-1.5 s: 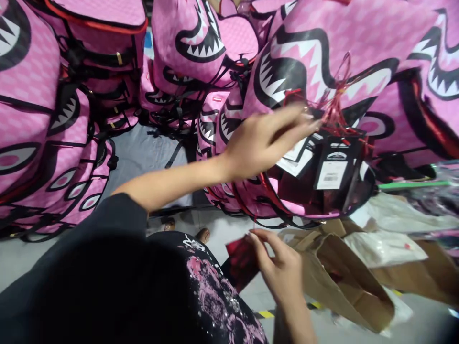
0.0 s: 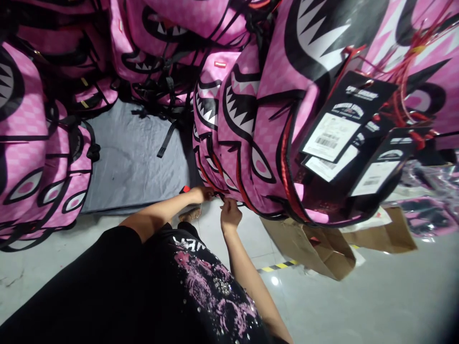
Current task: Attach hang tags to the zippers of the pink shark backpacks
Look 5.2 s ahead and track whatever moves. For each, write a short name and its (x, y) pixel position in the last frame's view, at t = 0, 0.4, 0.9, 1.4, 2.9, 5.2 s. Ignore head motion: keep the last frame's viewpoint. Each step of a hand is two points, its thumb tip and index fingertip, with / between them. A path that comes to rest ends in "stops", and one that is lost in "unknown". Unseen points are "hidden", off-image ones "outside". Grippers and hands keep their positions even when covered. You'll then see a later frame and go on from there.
black and red hang tag with barcode label: (214, 198) (206, 203) (201, 207) (204, 197) (202, 200) hidden
left hand: (211, 200)/(213, 196) (205, 210)/(211, 201) (199, 195)/(200, 194) (202, 193)/(207, 194) (203, 198)/(208, 197) (205, 197)/(209, 197)
right hand: (225, 201)/(222, 199) (222, 196)/(218, 196) (217, 198)/(209, 194) (215, 197)/(209, 196) (211, 196)/(206, 197) (213, 198)/(210, 196)

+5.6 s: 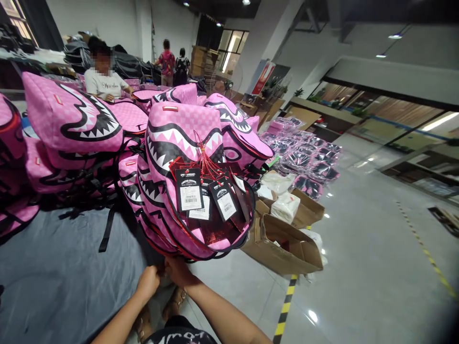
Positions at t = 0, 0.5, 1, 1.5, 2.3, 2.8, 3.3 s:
black and red hang tag with barcode label: hidden (165, 279) (163, 282) (164, 277) (166, 278) (174, 284) hidden
left hand: (159, 273)/(164, 270) (160, 275)/(167, 271) (162, 275)/(164, 270) (162, 275)/(165, 271) (161, 276)/(166, 272) (143, 197)/(145, 192) (199, 162)/(191, 163)

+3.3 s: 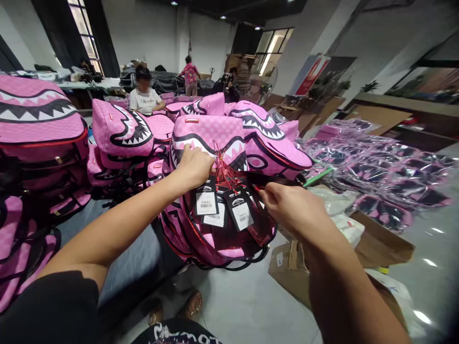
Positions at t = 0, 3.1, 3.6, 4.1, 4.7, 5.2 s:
black and red hang tag with barcode label: (260, 212) hidden hidden hidden (189, 257) (196, 253)
thin red tag string: hidden hidden (152, 175) (147, 203) (171, 248) (181, 248)
left hand: (212, 168)/(205, 169) (166, 186)/(165, 186) (158, 185)/(160, 186) (139, 214)/(144, 211) (164, 246)/(167, 250) (172, 243)/(176, 245)

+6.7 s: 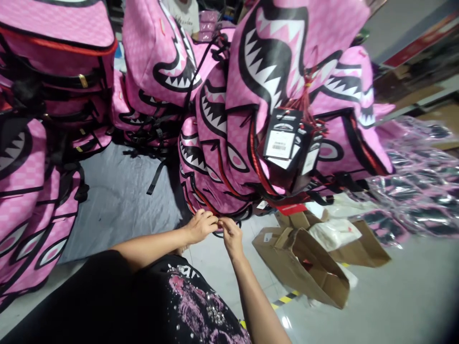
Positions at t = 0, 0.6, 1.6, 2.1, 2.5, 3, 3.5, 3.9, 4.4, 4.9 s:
black and red hang tag with barcode label: (212, 227) (219, 229) (214, 233) (212, 235) (215, 232) (219, 230) (216, 233) (220, 229) stops
right hand: (222, 223)/(216, 222) (229, 223)/(224, 225) (227, 223)/(223, 226) (224, 224)/(223, 228) (223, 224)/(222, 227) (222, 221)/(221, 223) (224, 221)/(223, 223) (225, 221)/(224, 223) (226, 221)/(225, 223) (228, 222)/(227, 223)

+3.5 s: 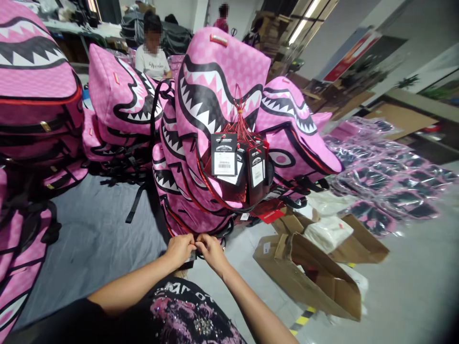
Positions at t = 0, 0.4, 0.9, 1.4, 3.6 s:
black and red hang tag with barcode label: (191, 257) (194, 252) (196, 253) (198, 251) hidden
left hand: (193, 246)/(195, 246) (194, 245)/(195, 246) (195, 246)/(195, 246) (195, 245)/(196, 246) (295, 133)/(283, 124)
right hand: (198, 242)/(197, 245) (198, 242)/(197, 244) (200, 242)/(199, 244) (201, 243)/(201, 243) (300, 233)/(295, 231)

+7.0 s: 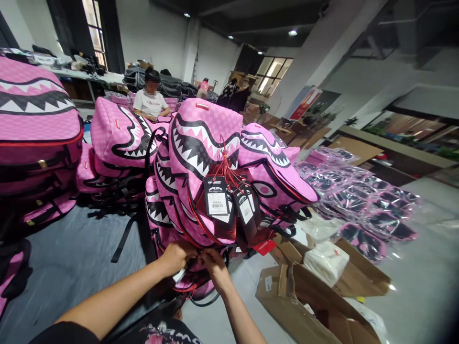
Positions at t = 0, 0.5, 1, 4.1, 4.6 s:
black and red hang tag with barcode label: (179, 275) (172, 280) (170, 279) hidden hidden

